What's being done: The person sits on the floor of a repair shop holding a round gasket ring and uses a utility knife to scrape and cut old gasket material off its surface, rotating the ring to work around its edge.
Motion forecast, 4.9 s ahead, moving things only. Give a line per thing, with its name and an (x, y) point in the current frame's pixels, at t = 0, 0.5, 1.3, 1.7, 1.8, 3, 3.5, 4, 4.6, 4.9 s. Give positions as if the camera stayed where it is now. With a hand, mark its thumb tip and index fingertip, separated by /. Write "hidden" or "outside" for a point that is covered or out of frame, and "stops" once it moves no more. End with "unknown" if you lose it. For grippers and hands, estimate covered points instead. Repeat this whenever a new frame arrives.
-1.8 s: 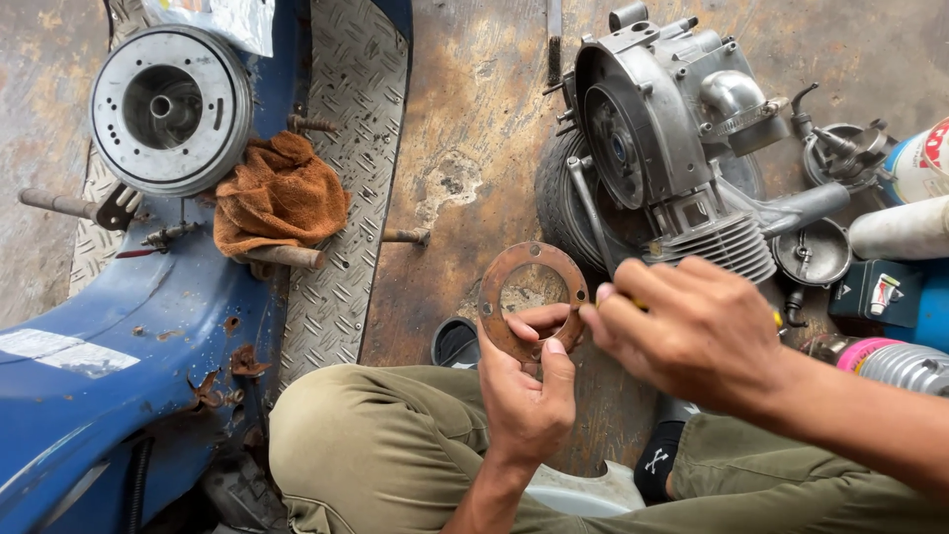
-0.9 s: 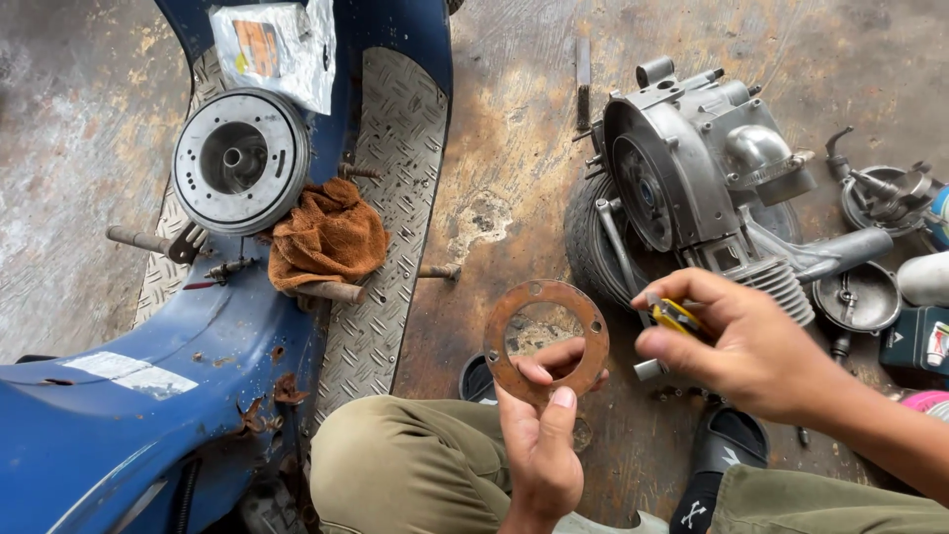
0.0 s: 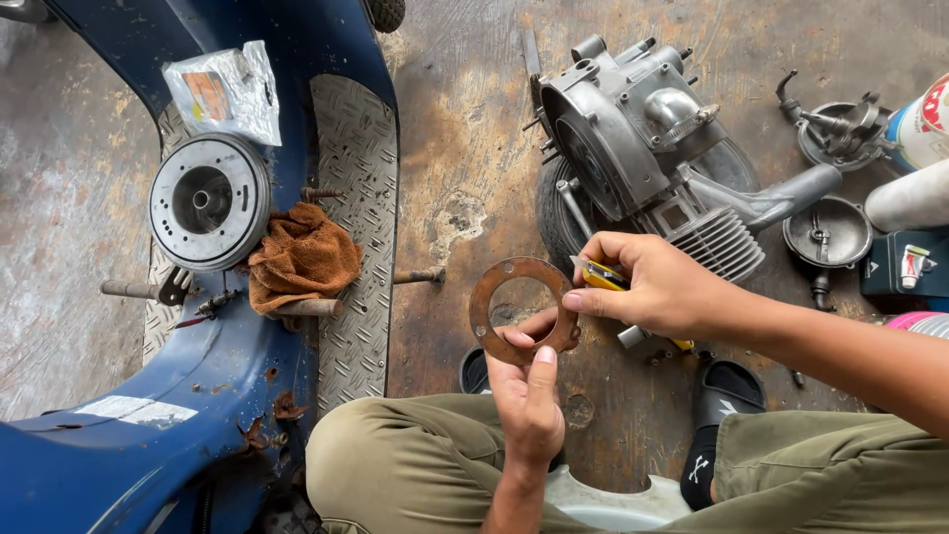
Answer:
brown gasket ring: (523, 311) (509, 311) (519, 314) (535, 315) (536, 316) (524, 345) (523, 346) (524, 320) (544, 341) (540, 340)
yellow utility knife: (608, 280) (611, 263) (597, 293) (606, 312) (611, 313) (624, 337) (623, 335) (628, 314) (632, 286) (630, 285)
left hand: (548, 356)/(532, 344) (546, 339)/(538, 302) (554, 336)/(540, 295) (514, 328)/(500, 301) (515, 328)/(506, 304) (463, 353)/(484, 290) (449, 356)/(487, 285) (478, 345)/(499, 301) (509, 339)/(539, 313) (527, 365)/(526, 302)
right hand: (576, 307)/(585, 293) (605, 279)/(577, 265) (571, 317)/(579, 315) (607, 314)/(587, 294) (611, 311)/(590, 297) (590, 333)/(579, 333) (590, 335)/(580, 332) (588, 334)/(580, 319) (593, 303)/(589, 317) (589, 304)/(589, 316)

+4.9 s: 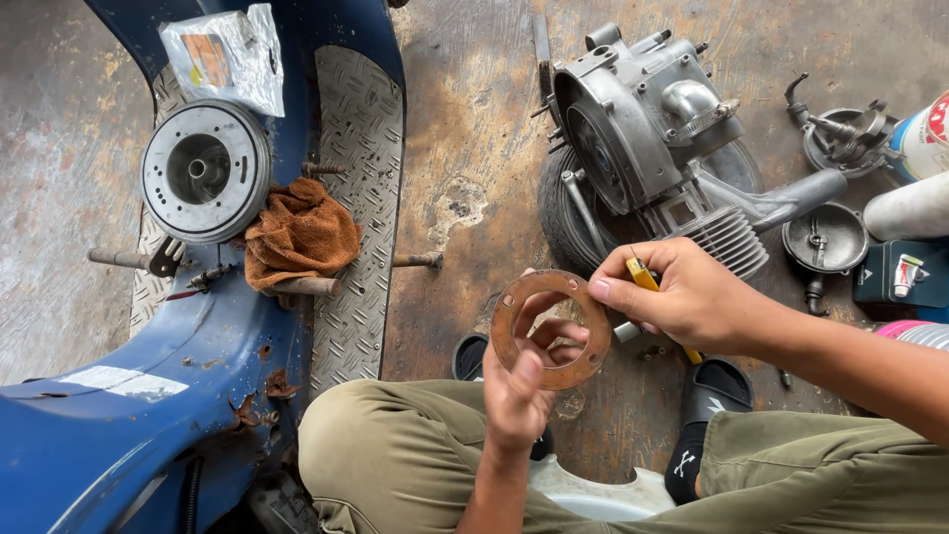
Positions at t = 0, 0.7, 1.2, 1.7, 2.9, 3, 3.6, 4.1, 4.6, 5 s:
brown gasket ring: (550, 329) (516, 317) stops
yellow utility knife: (645, 277) (625, 283) (621, 298) (627, 311) (623, 311) (623, 318) (619, 314) stops
left hand: (537, 352)/(538, 289) (553, 338)/(528, 281) stops
right hand: (602, 295)/(600, 308) (621, 304)/(621, 284) (587, 308)/(601, 300) (588, 328)/(604, 317) (591, 321)/(602, 312) (590, 332)/(600, 321) (583, 329)/(596, 319) (585, 327)/(597, 315) stops

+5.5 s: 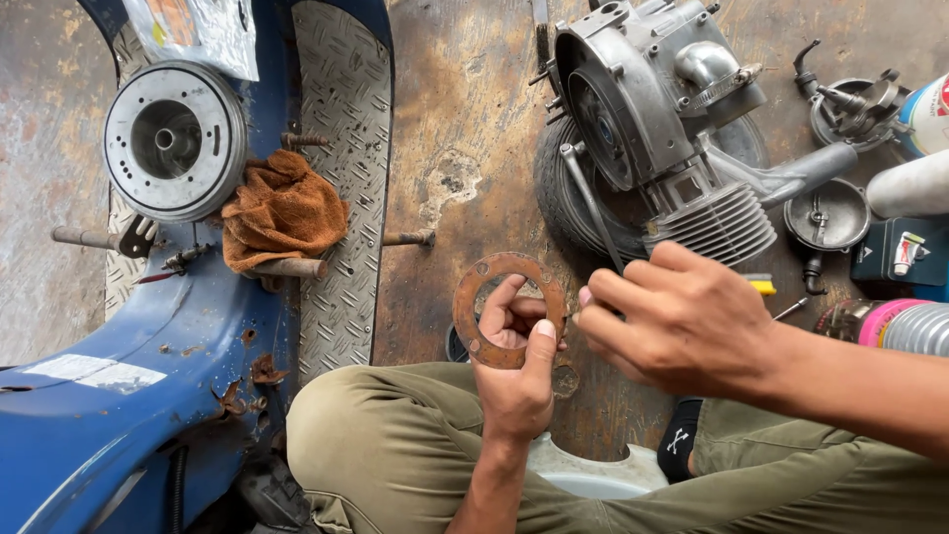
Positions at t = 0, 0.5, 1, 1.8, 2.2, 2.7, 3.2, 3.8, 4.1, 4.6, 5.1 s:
brown gasket ring: (509, 310) (507, 310) (510, 311) (541, 311) (529, 278) (524, 264) (536, 272) (531, 280) stops
yellow utility knife: (627, 304) (626, 311) (628, 300) (631, 267) (632, 254) (627, 265) (639, 247) (624, 276) (650, 270) (644, 282) (641, 277)
left hand: (549, 333)/(524, 279) (545, 331)/(521, 279) (549, 334)/(527, 281) (573, 351)/(563, 297) (564, 306)/(526, 277) (541, 302)/(534, 258) (561, 310)/(564, 275) (557, 319)/(532, 263) (559, 322)/(538, 268) stops
right hand: (592, 322)/(603, 308) (585, 323)/(601, 315) (589, 310)/(598, 299) (591, 289)/(600, 285) (588, 274)/(593, 271) (585, 283)/(594, 284) (595, 250)/(607, 288) (627, 291)/(607, 266) (626, 294)/(608, 274) (622, 305)/(609, 286) (617, 298)/(606, 283)

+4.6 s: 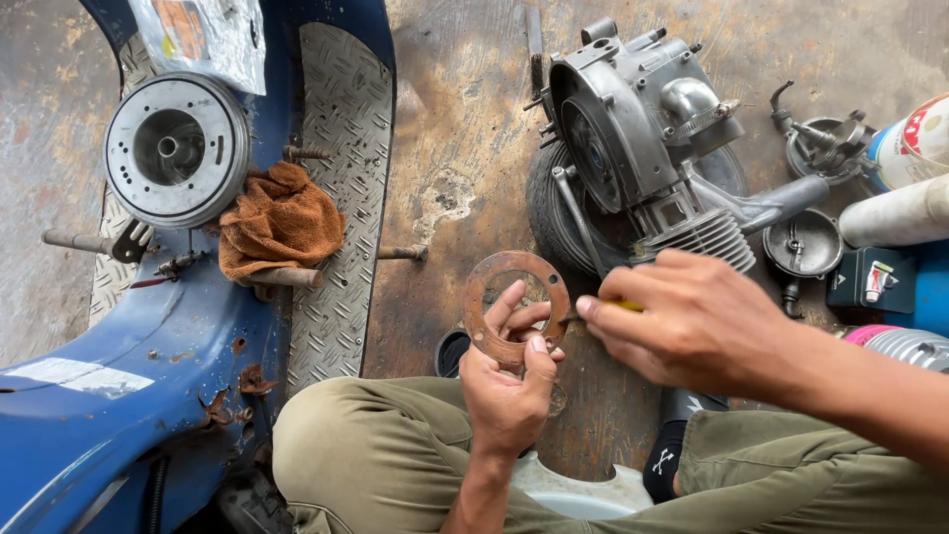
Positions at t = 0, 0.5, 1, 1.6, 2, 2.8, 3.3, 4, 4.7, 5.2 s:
brown gasket ring: (517, 307) (518, 308) (519, 309) (518, 308) (516, 308) (514, 306) (506, 306) (509, 293) stops
yellow utility knife: (629, 307) (626, 303) (624, 299) (622, 302) (619, 299) (615, 305) (621, 300) (620, 295) (613, 300) (603, 313)
left hand: (542, 346)/(520, 290) (542, 349)/(521, 290) (545, 350)/(523, 288) (543, 353)/(520, 286) (542, 352)/(518, 284) (534, 348)/(511, 282) (529, 345)/(501, 282) (499, 328)/(526, 290) (514, 327)/(534, 297) (513, 328)/(530, 293)

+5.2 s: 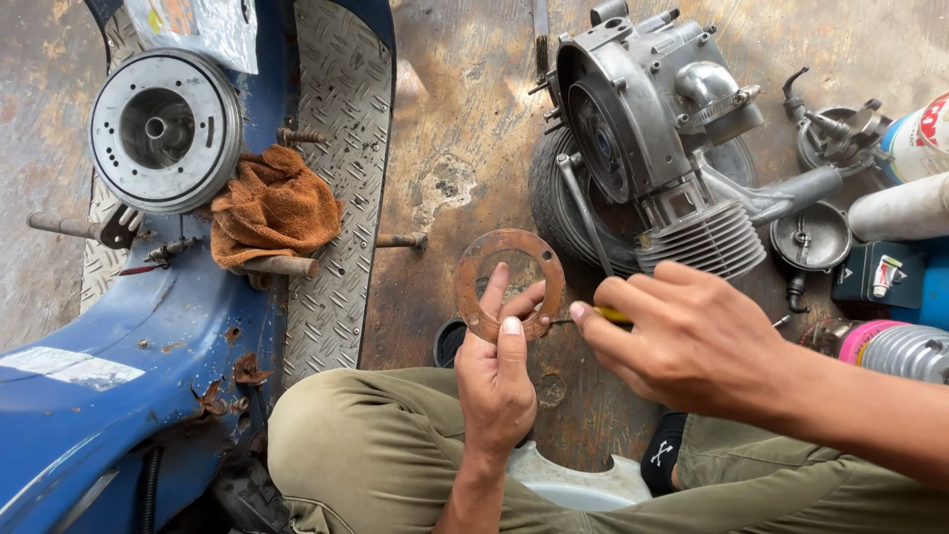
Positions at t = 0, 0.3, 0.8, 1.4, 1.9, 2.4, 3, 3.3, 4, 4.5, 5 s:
yellow utility knife: (612, 314) (619, 299) (609, 311) (609, 308) (616, 298) (613, 303) (621, 298) (623, 294) (621, 293) (617, 300) (616, 306)
left hand: (517, 328)/(535, 290) (515, 328)/(530, 287) (514, 327)/(513, 278) (513, 328)/(507, 273) (514, 327)/(509, 275) (513, 329)/(507, 274) (510, 331)/(509, 282) (510, 330)/(522, 290) (509, 333)/(536, 302) stops
right hand: (601, 335)/(591, 314) (604, 321)/(586, 292) (606, 329)/(586, 306) (602, 321)/(589, 301) (602, 315)/(587, 288) (605, 319)/(590, 294) (607, 313)/(596, 287) (609, 311)/(597, 285) (606, 309)/(595, 286) (605, 313)/(596, 294) (604, 324)/(593, 301)

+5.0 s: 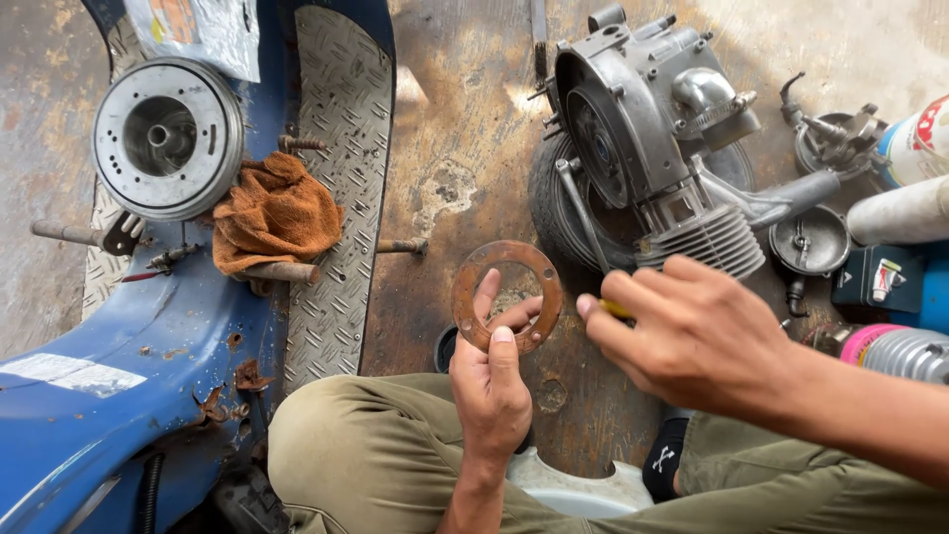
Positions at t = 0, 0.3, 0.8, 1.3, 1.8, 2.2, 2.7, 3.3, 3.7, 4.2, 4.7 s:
left hand: (510, 338)/(537, 309) (509, 336)/(537, 312) (508, 335)/(530, 308) (508, 335)/(539, 310) (505, 336)/(514, 295) (506, 335)/(512, 293) (508, 339)/(540, 314) (507, 340)/(544, 323) (509, 339)/(540, 317) (505, 338)/(537, 320) (497, 334)/(493, 290)

